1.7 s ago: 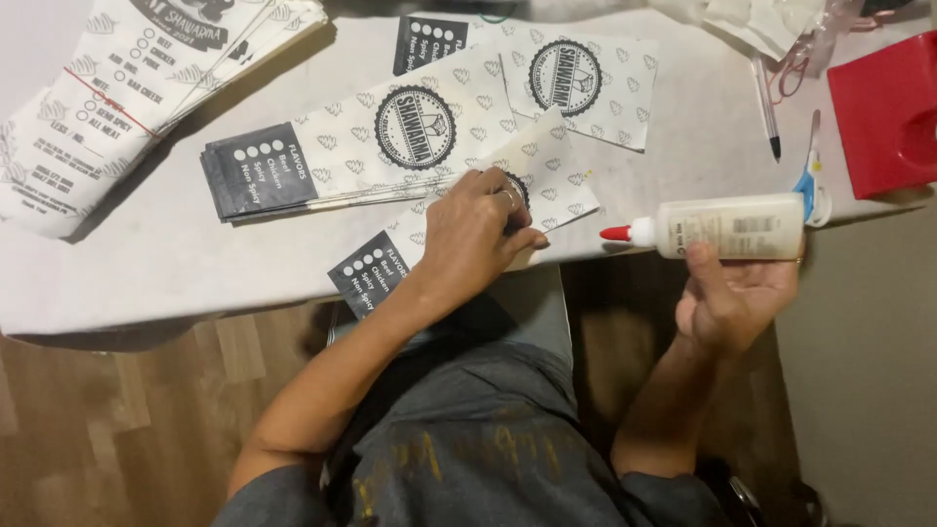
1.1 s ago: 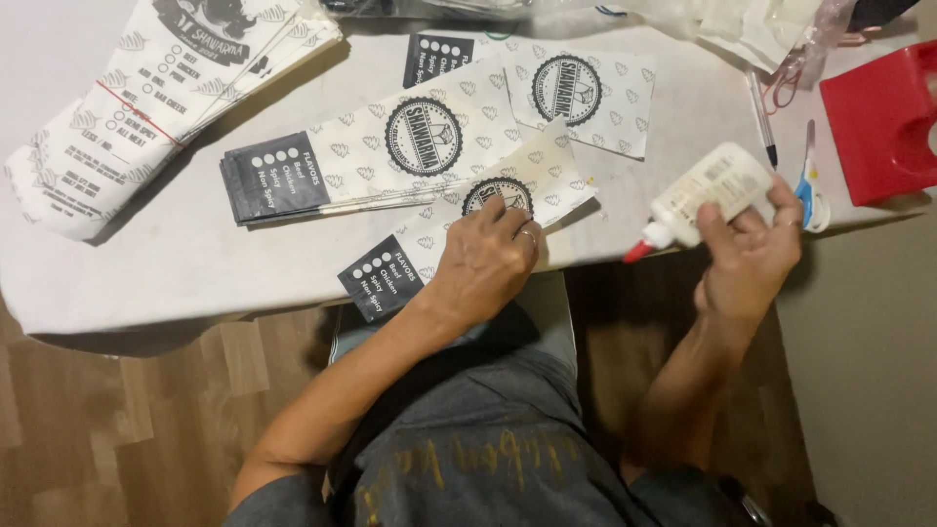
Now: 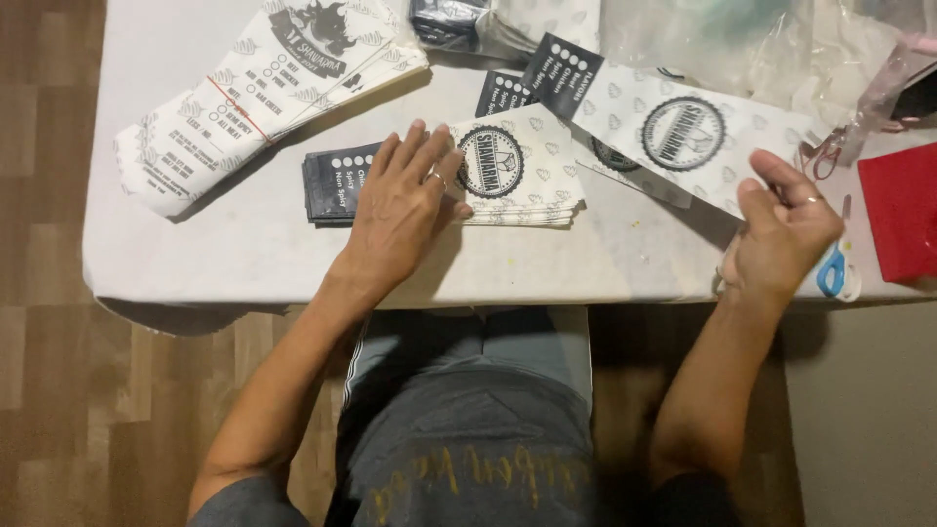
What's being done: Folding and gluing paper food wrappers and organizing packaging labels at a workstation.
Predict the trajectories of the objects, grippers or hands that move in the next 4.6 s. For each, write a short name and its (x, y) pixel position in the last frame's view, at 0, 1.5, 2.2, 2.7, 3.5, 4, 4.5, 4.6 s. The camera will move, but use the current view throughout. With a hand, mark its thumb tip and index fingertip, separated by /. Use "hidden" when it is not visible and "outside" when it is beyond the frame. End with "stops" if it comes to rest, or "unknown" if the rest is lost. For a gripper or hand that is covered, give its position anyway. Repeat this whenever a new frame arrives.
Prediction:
white glue bottle with red tip: hidden (774, 258) (764, 285) (705, 295) (768, 286) (732, 280) stops
shawarma paper wrapper with black end: (662, 124) (610, 133) stops
shawarma paper wrapper with black end: (466, 167) (571, 233) (569, 227) (556, 227) stops
left hand: (466, 210)/(460, 152) (608, 254)/(614, 263) (628, 253)/(615, 262) (608, 240)/(604, 239) (623, 263)/(623, 254) (623, 266)/(624, 254) (616, 264)/(622, 250) (611, 262)/(619, 253)
right hand: (742, 185)/(764, 155) (776, 250)/(792, 248) (759, 289)/(810, 282) (710, 295)/(719, 261) (764, 279)/(822, 279) (726, 276)/(777, 276) (729, 281)/(780, 279) (736, 279)/(788, 279)

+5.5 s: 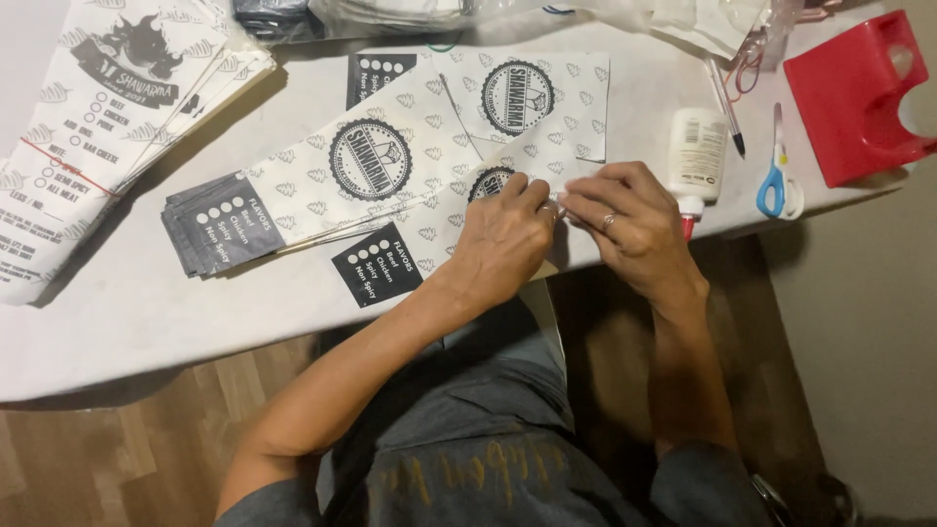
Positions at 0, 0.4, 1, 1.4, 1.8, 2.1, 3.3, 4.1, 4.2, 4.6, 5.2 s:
white glue bottle with red tip: (695, 164) (695, 164) (695, 164) (695, 164) (695, 164) (695, 164) (658, 224) (622, 226) (624, 226) (622, 229) (622, 233)
left hand: (537, 222)/(544, 215) (545, 222)/(544, 214) (547, 225)/(547, 224) (551, 221)/(556, 218) (550, 224)/(552, 216) (546, 223)/(545, 219) (529, 215)/(526, 225) (526, 226)/(533, 222) stops
right hand: (566, 207)/(560, 201) (569, 203)/(567, 203) (573, 217)/(568, 218) (565, 217)/(565, 215) (565, 217)/(563, 218) (566, 216)/(563, 219) (640, 232)/(695, 209) (611, 232)/(660, 211) (615, 232)/(665, 216) (613, 234)/(661, 218) (608, 239)/(658, 225)

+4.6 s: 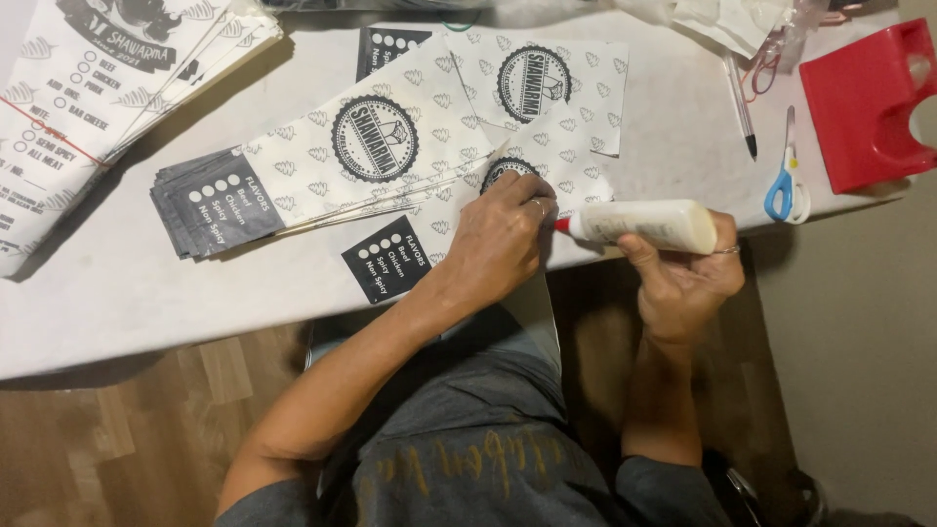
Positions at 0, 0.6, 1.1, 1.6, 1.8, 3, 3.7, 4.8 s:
white glue bottle with red tip: (641, 225) (640, 230) (754, 199) (720, 165) stops
shawarma paper wrapper with black end: (480, 201) (481, 200) (482, 200) (487, 197) (490, 197) (597, 87) (537, 88) (532, 67)
shawarma paper wrapper with black end: (348, 149) (348, 149) (348, 149) (348, 149) (348, 149) (348, 149) (348, 149) (381, 197)
left hand: (541, 219)/(550, 211) (543, 217)/(551, 211) (569, 224)/(567, 212) (556, 235)/(564, 226) (545, 246)/(553, 240) (409, 193)/(403, 174) (399, 259)/(355, 159) (368, 238)/(373, 226)
right hand: (631, 231)/(682, 216) (625, 235)/(677, 223) (751, 195)/(786, 178) (653, 184)/(648, 173) (574, 247)/(581, 208) (702, 112)/(739, 93) (612, 93)/(616, 60) (513, 177)/(509, 151)

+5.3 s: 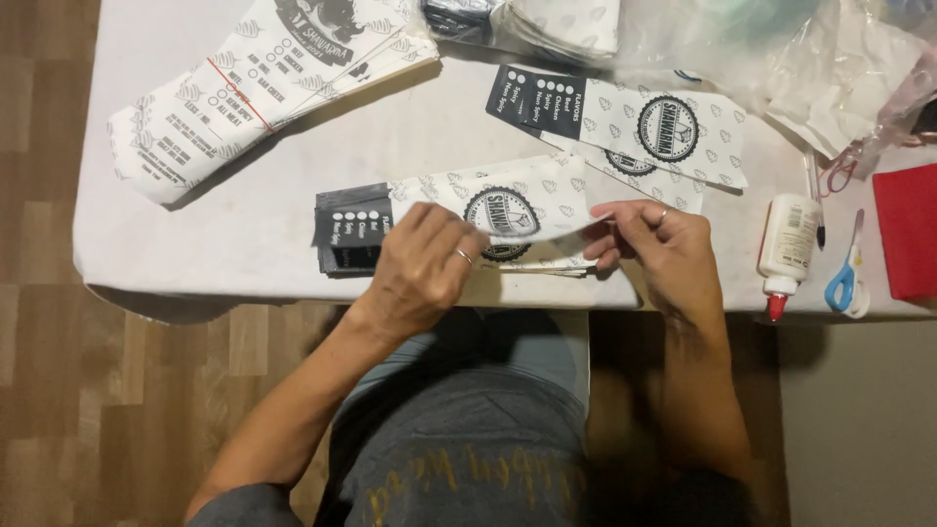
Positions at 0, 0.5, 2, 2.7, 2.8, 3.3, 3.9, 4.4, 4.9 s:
shawarma paper wrapper with black end: (480, 234) (499, 225) (512, 236) (509, 213) (511, 193) (492, 123) (516, 125) (511, 130) (501, 129)
left hand: (488, 232)/(481, 238) (539, 269)/(517, 249) (534, 263)/(570, 184) (528, 263)/(581, 179) (539, 222)/(586, 164) (465, 153)/(493, 160) (452, 161)/(485, 136) (450, 148)/(472, 138) (446, 157)/(470, 134)
right hand: (620, 209)/(594, 216) (595, 235)/(624, 185) (597, 243)/(611, 254) (617, 227)/(612, 209) (632, 228)/(633, 198) (573, 245)/(596, 216) (585, 238)/(576, 215) (603, 223)/(583, 197) (569, 258)/(564, 236)

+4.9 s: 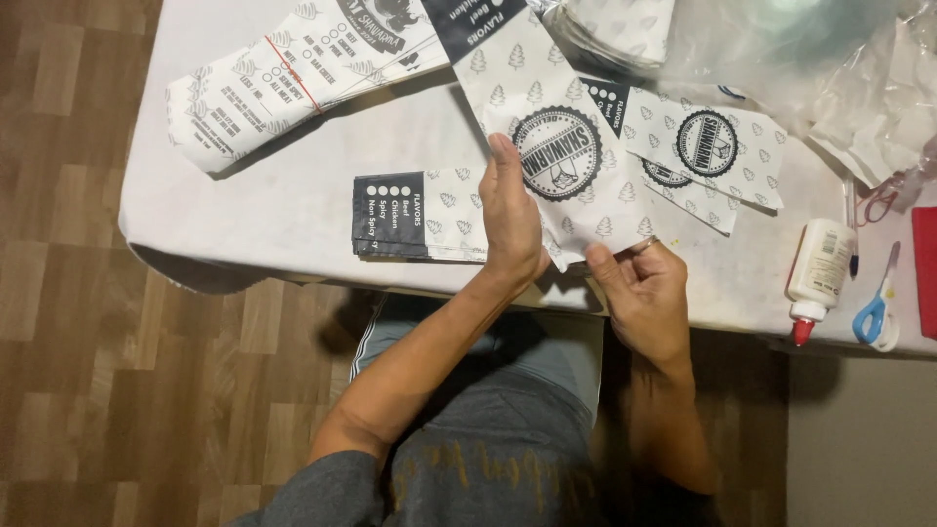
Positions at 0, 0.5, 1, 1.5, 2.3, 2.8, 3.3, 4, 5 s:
shawarma paper wrapper with black end: (543, 130) (544, 136) (541, 132) (539, 136) (545, 139) (540, 137) (553, 135) (500, 111) (515, 155)
left hand: (490, 152)/(512, 132) (493, 156)/(510, 137) (483, 160)/(520, 137) (485, 166)/(514, 142) (494, 169)/(519, 145) (496, 159)/(504, 134) (517, 140)/(551, 135) (479, 110)/(514, 114) (456, 108)/(467, 94)
right hand: (599, 264)/(596, 241) (613, 238)/(601, 230) (594, 232)/(602, 200) (616, 233)/(611, 211) (611, 235)/(596, 233) (577, 248)/(576, 244) (569, 249)/(568, 244) (558, 266)/(564, 255) (591, 254)/(594, 245)

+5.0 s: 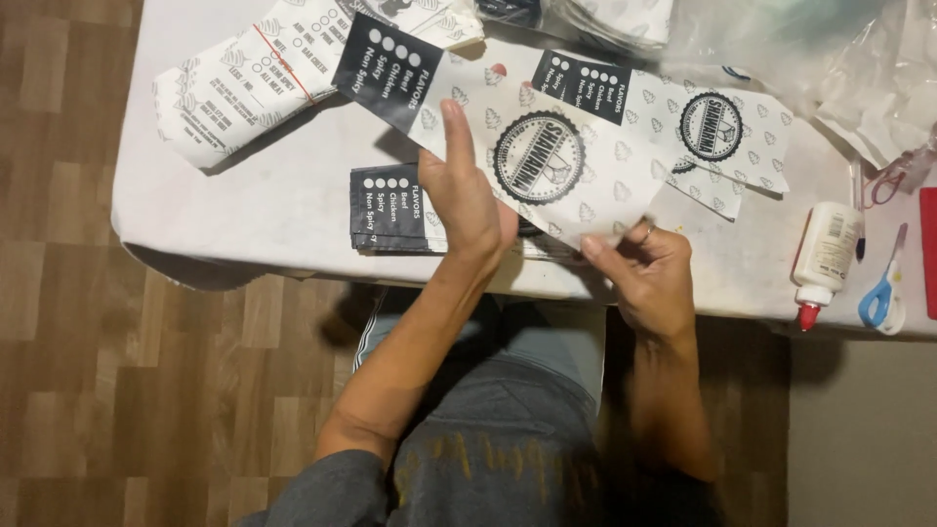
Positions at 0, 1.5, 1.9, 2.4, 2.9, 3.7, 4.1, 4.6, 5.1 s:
shawarma paper wrapper with black end: (512, 145) (529, 153) (545, 187) (552, 190) (554, 189) (558, 196) (559, 201) (557, 204) (543, 163)
left hand: (451, 98)/(462, 83) (404, 104)/(432, 74) (437, 112)/(476, 92) (450, 109)/(486, 80) (460, 108)/(529, 105) (414, 99)/(455, 65) (415, 98)/(456, 73) (440, 107)/(471, 70) (402, 110)/(424, 77)
right hand: (592, 245)/(595, 235) (621, 212)/(642, 197) (646, 272)/(635, 186) (675, 268)/(630, 174) (679, 269)/(652, 180) (645, 280)/(616, 209) (662, 261)/(621, 178) (669, 270)/(618, 181) (647, 218)/(672, 198)

